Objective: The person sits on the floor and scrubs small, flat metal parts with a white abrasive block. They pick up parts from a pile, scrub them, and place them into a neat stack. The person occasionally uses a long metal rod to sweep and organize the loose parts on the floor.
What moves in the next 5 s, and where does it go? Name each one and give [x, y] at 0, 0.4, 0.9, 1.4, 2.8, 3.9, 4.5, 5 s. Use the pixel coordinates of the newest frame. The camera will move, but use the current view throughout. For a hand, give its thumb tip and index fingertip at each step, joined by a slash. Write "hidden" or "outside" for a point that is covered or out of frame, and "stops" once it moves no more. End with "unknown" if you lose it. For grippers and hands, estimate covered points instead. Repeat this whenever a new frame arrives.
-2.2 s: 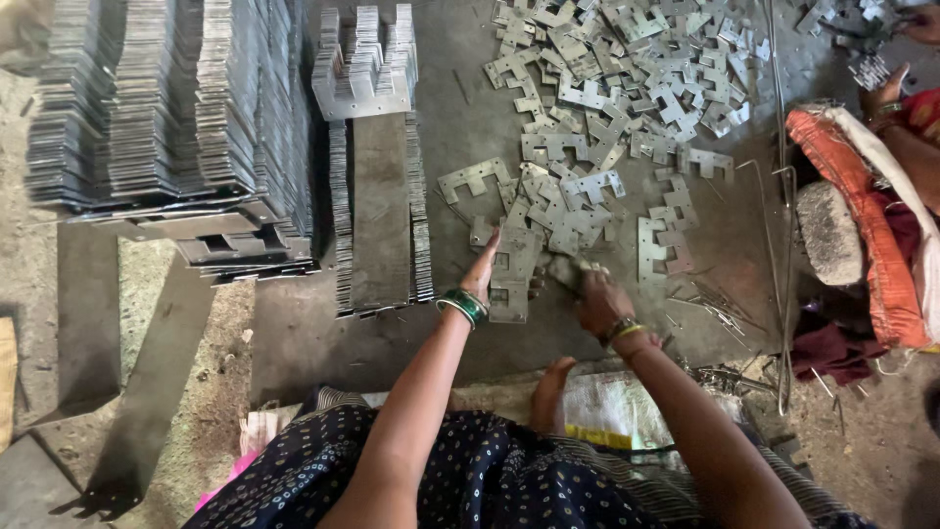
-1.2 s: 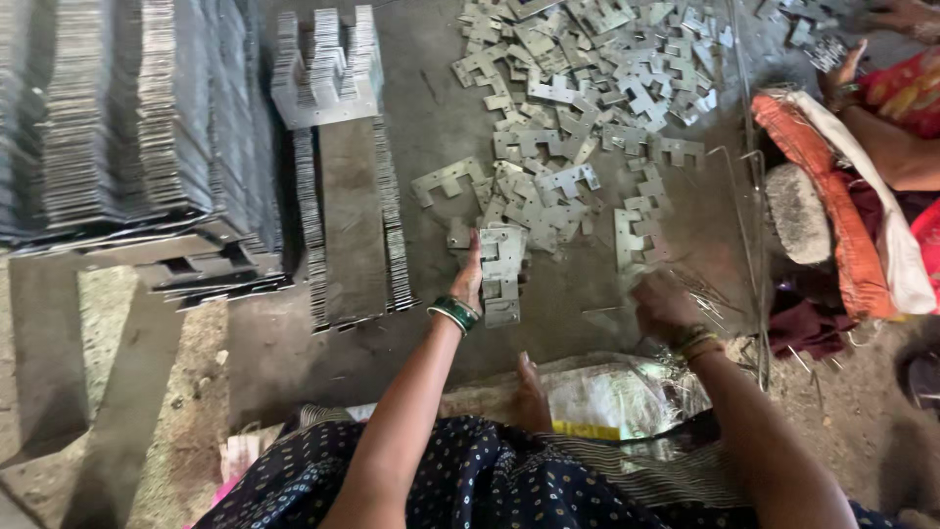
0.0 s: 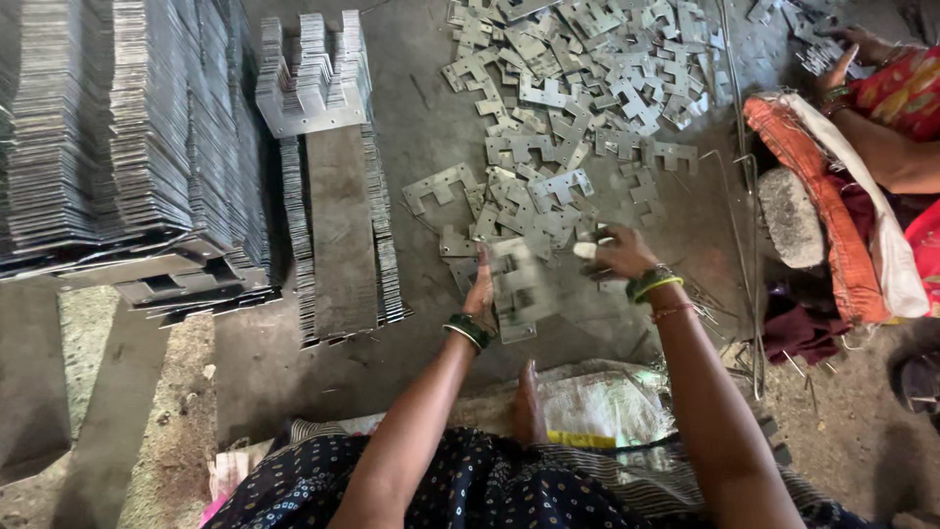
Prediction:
bunch of notched metal plates: [514, 291] [505, 292] [501, 290] [499, 283] [502, 286] [495, 286] stops
left hand: [476, 249]/[519, 260] [468, 247]/[521, 257] [456, 249]/[505, 251] [454, 244]/[497, 250] [487, 248]/[495, 242] [474, 243]/[487, 234] [475, 243]/[487, 239] [469, 238]/[479, 232]
right hand: [588, 247]/[591, 241] [599, 273]/[620, 260] [544, 253]/[547, 232] [551, 216]/[536, 179] [571, 263]/[556, 233] [545, 273]/[539, 249] [568, 257]/[570, 240] [561, 263]/[576, 241]

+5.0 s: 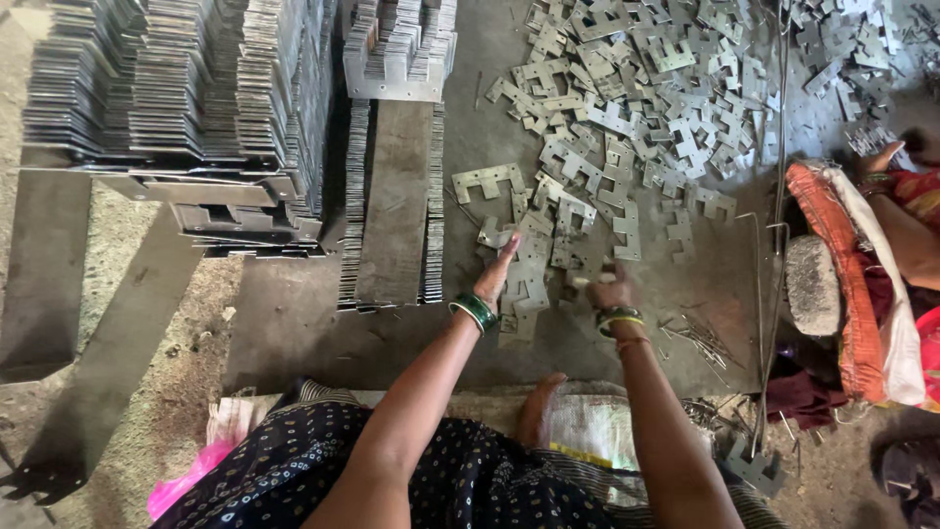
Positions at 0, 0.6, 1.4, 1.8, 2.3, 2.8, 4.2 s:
left hand: [513, 241]/[517, 237] [519, 262]/[537, 257] [488, 240]/[512, 248] [505, 247]/[511, 239] [518, 241]/[543, 262] [518, 256]/[531, 250] [522, 258]/[529, 245]
right hand: [590, 283]/[606, 265] [568, 246]/[587, 231] [579, 252]/[591, 242] [610, 288]/[609, 262] [606, 277]/[605, 270] [578, 280]/[600, 273] [603, 327]/[597, 321]

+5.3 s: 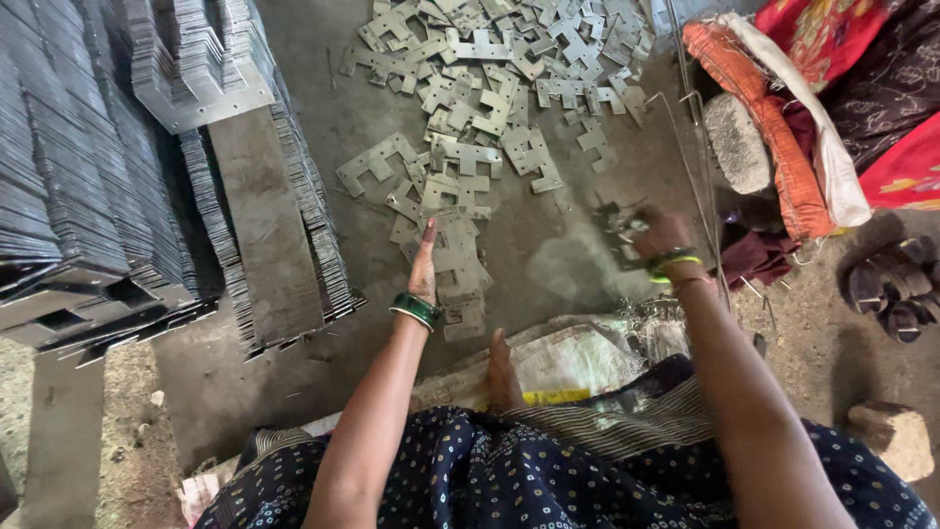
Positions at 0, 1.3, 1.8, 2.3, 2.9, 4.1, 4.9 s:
bunch of notched metal plates: [458, 272] [467, 273] [485, 306] [448, 293] [466, 287] [462, 298] [422, 222]
left hand: [427, 226]/[439, 222] [484, 279]/[456, 276] [482, 320]/[475, 299] [401, 236]/[404, 252] [430, 255]/[423, 230] [471, 284]/[449, 237] [341, 332]/[325, 325]
right hand: [634, 233]/[627, 221] [533, 264]/[513, 223] [488, 314]/[483, 285] [495, 302]/[482, 282] [497, 300]/[486, 264] [483, 307]/[475, 282] [415, 223]/[408, 186]

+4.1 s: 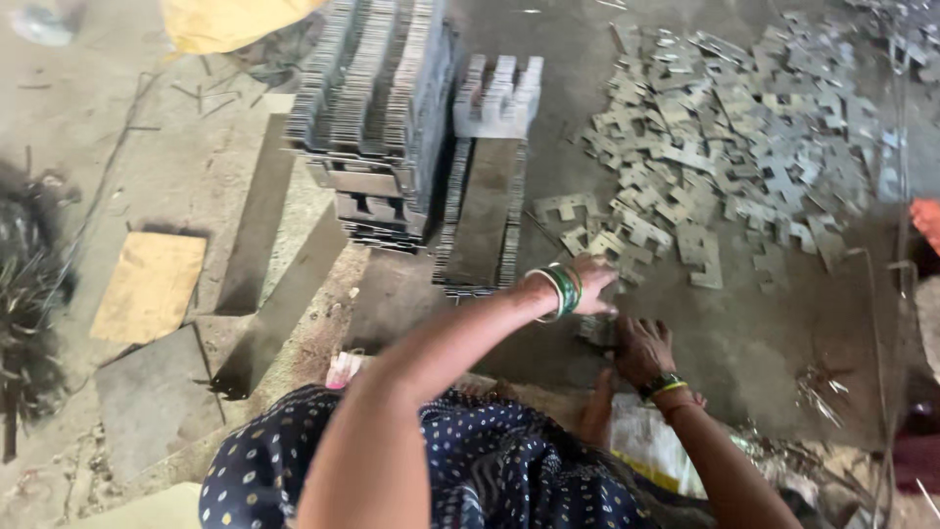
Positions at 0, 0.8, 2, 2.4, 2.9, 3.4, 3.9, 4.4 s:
bunch of notched metal plates: [599, 332] [596, 255] hidden hidden hidden hidden hidden hidden
left hand: [617, 313]/[614, 272] [512, 289]/[501, 283] [513, 300]/[491, 289] [511, 300]/[493, 274] [492, 290]/[493, 242] [465, 330]/[466, 280] [489, 421]/[490, 370] [492, 427]/[487, 379]
right hand: [615, 348]/[617, 323] [591, 252]/[597, 227] [511, 168]/[543, 106] [648, 291]/[654, 263] [644, 327]/[642, 301] [668, 308]/[664, 293] stops

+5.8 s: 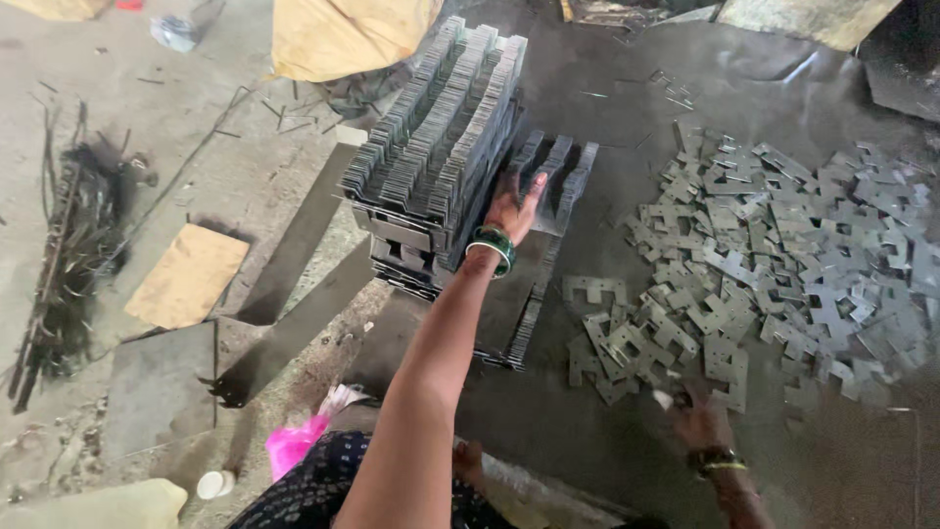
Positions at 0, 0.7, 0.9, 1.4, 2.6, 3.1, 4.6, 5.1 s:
long hooked metal rod: outside outside outside outside outside outside outside [830, 404]
pile of loose metal plates: [771, 264] [771, 264] [771, 264] [771, 264] [771, 264] [771, 264] [771, 264] [762, 239]
left hand: [544, 177]/[512, 162] [523, 159]/[510, 156] [510, 156]/[509, 162] [522, 142]/[518, 153] [589, 324]/[594, 293] [563, 352]/[577, 301] [559, 351]/[567, 318] [559, 352]/[563, 314]
right hand: [661, 390]/[670, 375] [574, 204]/[602, 194] [574, 193]/[602, 185] [585, 180]/[607, 178] [795, 461]/[809, 450] outside [886, 380]/[920, 392] [771, 450]/[805, 435]

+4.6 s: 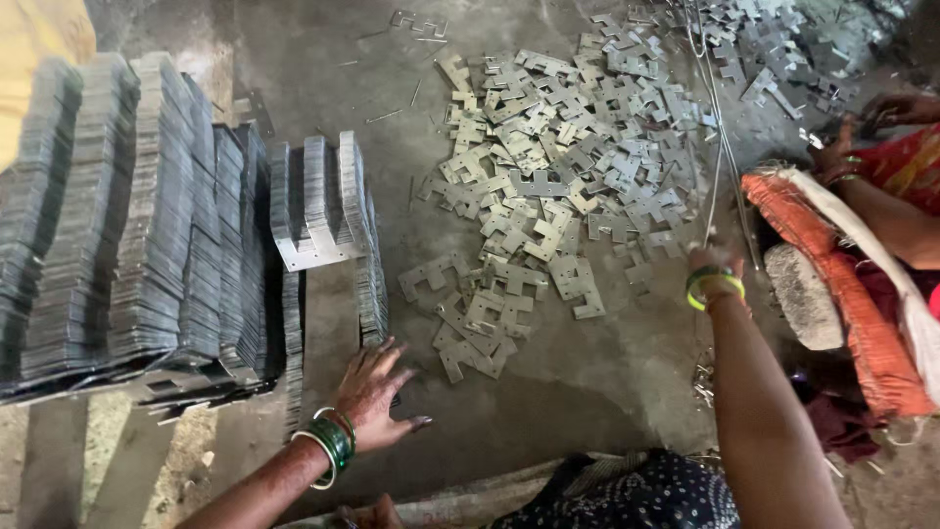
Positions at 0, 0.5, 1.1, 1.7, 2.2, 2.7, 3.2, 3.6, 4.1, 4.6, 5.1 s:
long hooked metal rod: [715, 191] [662, 295] [767, 365] [768, 388] [691, 381] [614, 263] [569, 281] [577, 298] [495, 187] [538, 301] [512, 299]
pile of loose metal plates: [558, 169] [551, 186] [548, 213] [530, 232] [531, 233] [515, 206] [508, 191] [517, 209] [527, 170] [528, 202] [536, 212]
left hand: [422, 424]/[412, 371] [424, 422]/[406, 367] [424, 419]/[404, 363] [427, 418]/[409, 363] [426, 416]/[404, 361] [418, 413]/[401, 354] [418, 411]/[399, 355] [418, 409]/[402, 355] [412, 409]/[398, 360] [419, 403]/[399, 352] [423, 397]/[399, 347]
right hand: [689, 244]/[712, 238] [644, 371]/[660, 338] [781, 457]/[804, 422] [845, 524]/[847, 468] [808, 503]/[792, 452] [648, 330]/[662, 295] [616, 366]/[614, 336] [615, 371]/[616, 323] [538, 260]/[546, 238] [612, 373]/[619, 344] [609, 352]/[602, 331]

